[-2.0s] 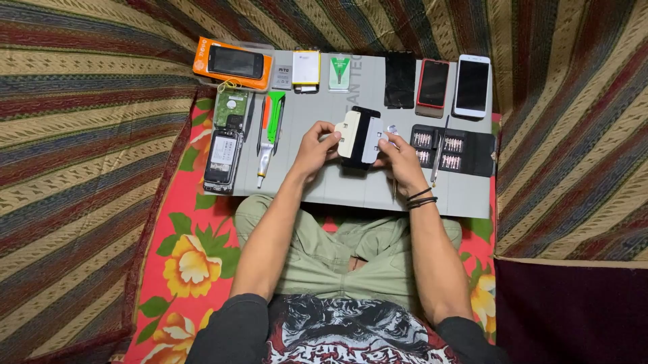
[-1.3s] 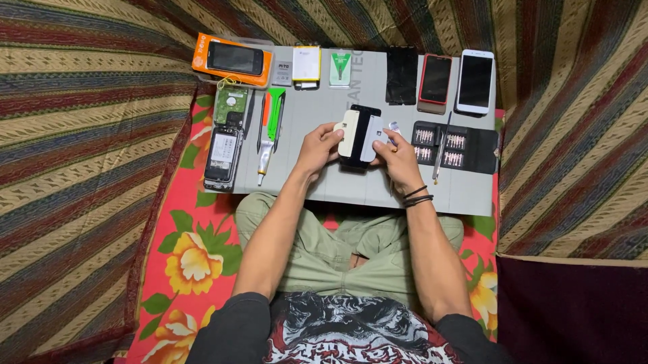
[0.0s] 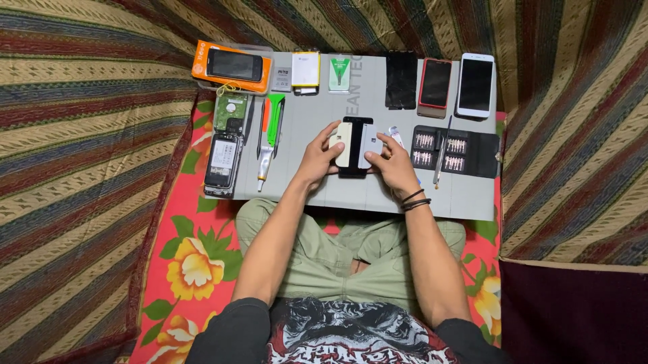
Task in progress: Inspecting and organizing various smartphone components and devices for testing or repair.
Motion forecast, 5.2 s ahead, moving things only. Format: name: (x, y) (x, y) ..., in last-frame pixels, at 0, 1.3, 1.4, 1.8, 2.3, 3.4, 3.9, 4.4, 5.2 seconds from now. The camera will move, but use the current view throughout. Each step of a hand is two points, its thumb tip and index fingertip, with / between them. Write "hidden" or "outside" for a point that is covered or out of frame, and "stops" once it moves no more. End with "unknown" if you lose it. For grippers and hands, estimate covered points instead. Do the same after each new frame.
black phone with cream and grey clamps: (355, 145) (355, 146) (355, 146) (355, 146) (354, 145) (354, 147) (369, 133) stops
left hand: (343, 144)/(338, 123) (341, 147)/(337, 136) (340, 147)/(336, 136) (341, 147)/(336, 135) (340, 146)/(336, 135) (347, 152)/(337, 134) (326, 172)/(329, 165) (329, 199)/(334, 188) (274, 112)/(276, 112)
right hand: (368, 154)/(377, 136) (370, 154)/(377, 137) (373, 147)/(374, 139) (373, 147)/(373, 143) (373, 146)/(373, 142) (365, 158)/(372, 146) (377, 143)/(386, 137) stops

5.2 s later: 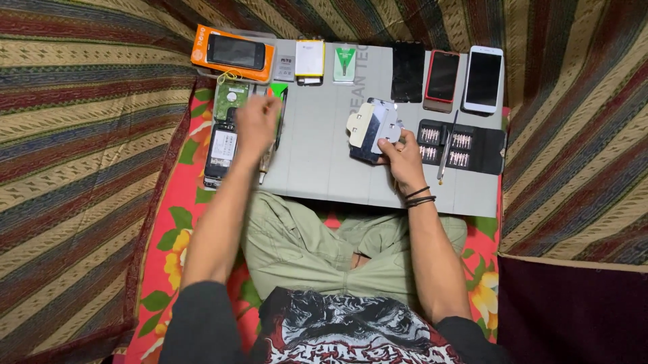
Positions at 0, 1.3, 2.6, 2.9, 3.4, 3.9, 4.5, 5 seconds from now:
black phone with cream and grey clamps: (373, 129) (369, 133) (255, 53) (246, 43) (248, 44) (243, 45) (248, 48) (248, 48)
left hand: (277, 102)/(279, 103) (355, 138)/(349, 125) (247, 55)/(231, 52) (232, 40)/(223, 30) (236, 42)/(221, 24) (234, 48)/(210, 34) (313, 111)/(311, 96) (367, 173)/(346, 134)
right hand: (380, 139)/(391, 133) (377, 143)/(384, 134) (375, 141)/(378, 132) (379, 142)/(376, 134) (378, 142)/(375, 133) (377, 143)/(375, 135) (374, 141)/(377, 134) (391, 133)/(387, 129)

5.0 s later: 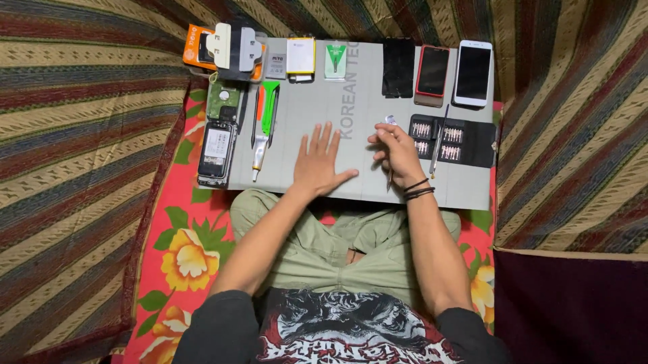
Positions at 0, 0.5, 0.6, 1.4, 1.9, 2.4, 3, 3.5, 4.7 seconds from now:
thin metal pick: (390, 174) (416, 172) (418, 176) hidden hidden hidden hidden hidden hidden
blue plastic spudger: (387, 129) (387, 129) (387, 129) (410, 145) (447, 133) (442, 138) stops
flat silver pry tool: (390, 121) (390, 121) (390, 121) (390, 121) (390, 121) (397, 138) (400, 139) (466, 142) hidden
left hand: (359, 172)/(337, 134) (367, 151)/(345, 117) (364, 149)/(344, 116) (315, 138)/(305, 125) stops
right hand: (382, 131)/(378, 127) (426, 125)/(420, 120) (429, 130)/(423, 125) (413, 170)/(419, 175) (446, 162)/(448, 165) (404, 157)/(409, 150) (415, 154)/(417, 152) (469, 154)/(475, 154) (461, 98)/(462, 93)

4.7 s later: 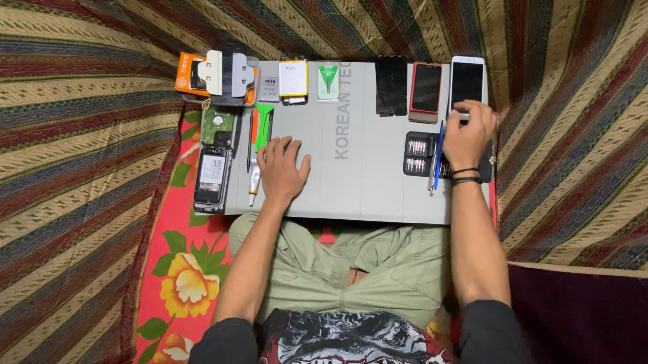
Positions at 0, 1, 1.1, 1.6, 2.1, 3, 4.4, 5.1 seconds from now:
white smartphone: (467, 86) (470, 85) (479, 81) (489, 82) (474, 91) (465, 92) stops
small black phone with exposed back: (212, 176) (212, 176) (212, 176) (212, 176) (212, 176) (212, 176) (214, 169) (310, 163)
left hand: (309, 157)/(299, 143) (308, 157)/(299, 144) (308, 157)/(299, 144) (308, 157)/(299, 144) (308, 157)/(299, 144) (310, 157)/(300, 144) (232, 173)/(200, 156) (326, 165)/(300, 143)
right hand: (455, 112)/(455, 107) (453, 103)/(476, 92) (462, 98)/(486, 91) (466, 100)/(490, 96) (455, 108)/(478, 98) (359, 166)/(363, 148) (348, 170)/(352, 156) (350, 169)/(354, 160)

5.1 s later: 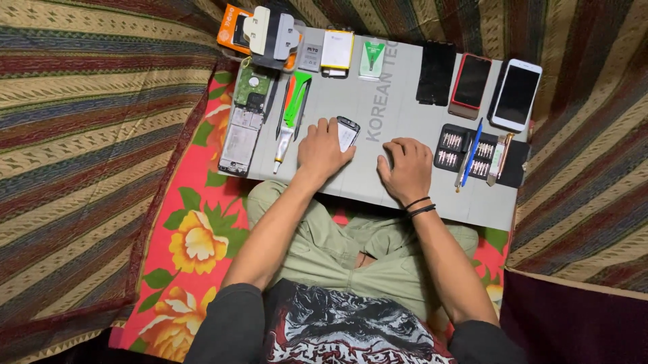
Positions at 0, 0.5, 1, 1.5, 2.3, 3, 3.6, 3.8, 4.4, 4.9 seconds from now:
grey phone midframe: (240, 143) (240, 143) (245, 131) (241, 134) (230, 124) (252, 96) (250, 101) stops
phone screen panel with dark backing: hidden hidden hidden hidden (247, 148) (247, 148) (247, 148) (241, 143) (237, 148) (229, 160)
left hand: (354, 147)/(332, 120) (351, 147)/(330, 122) (261, 146)/(236, 127) (252, 152)/(227, 135) (243, 136)/(219, 125) (264, 110)/(240, 94) (261, 132)/(224, 110) (259, 154)/(224, 131) (253, 162)/(219, 143) (244, 176)/(211, 158)

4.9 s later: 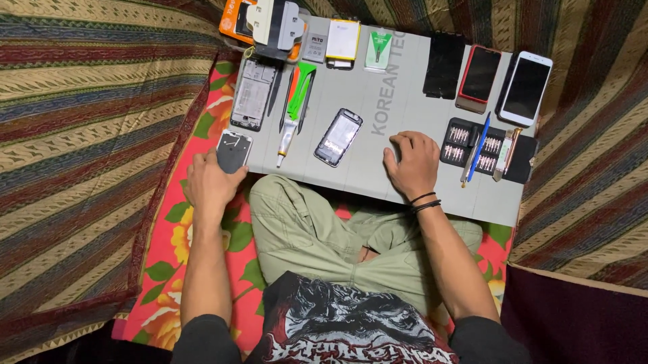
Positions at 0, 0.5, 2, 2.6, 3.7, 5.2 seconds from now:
small black phone with exposed back: (338, 136) (338, 136) (338, 136) (338, 136) (340, 128) (248, 117)
phone screen panel with dark backing: (233, 154) (298, 128) (397, 144) (398, 136) stops
left hand: (247, 170)/(213, 151) (307, 151)/(278, 121) (374, 148)/(375, 133) (374, 138)/(371, 124) (347, 143)/(332, 112) (342, 116)/(339, 100)
right hand: (386, 148)/(393, 140) (388, 148)/(393, 141) (409, 138)/(421, 121) (410, 139)/(411, 129) stops

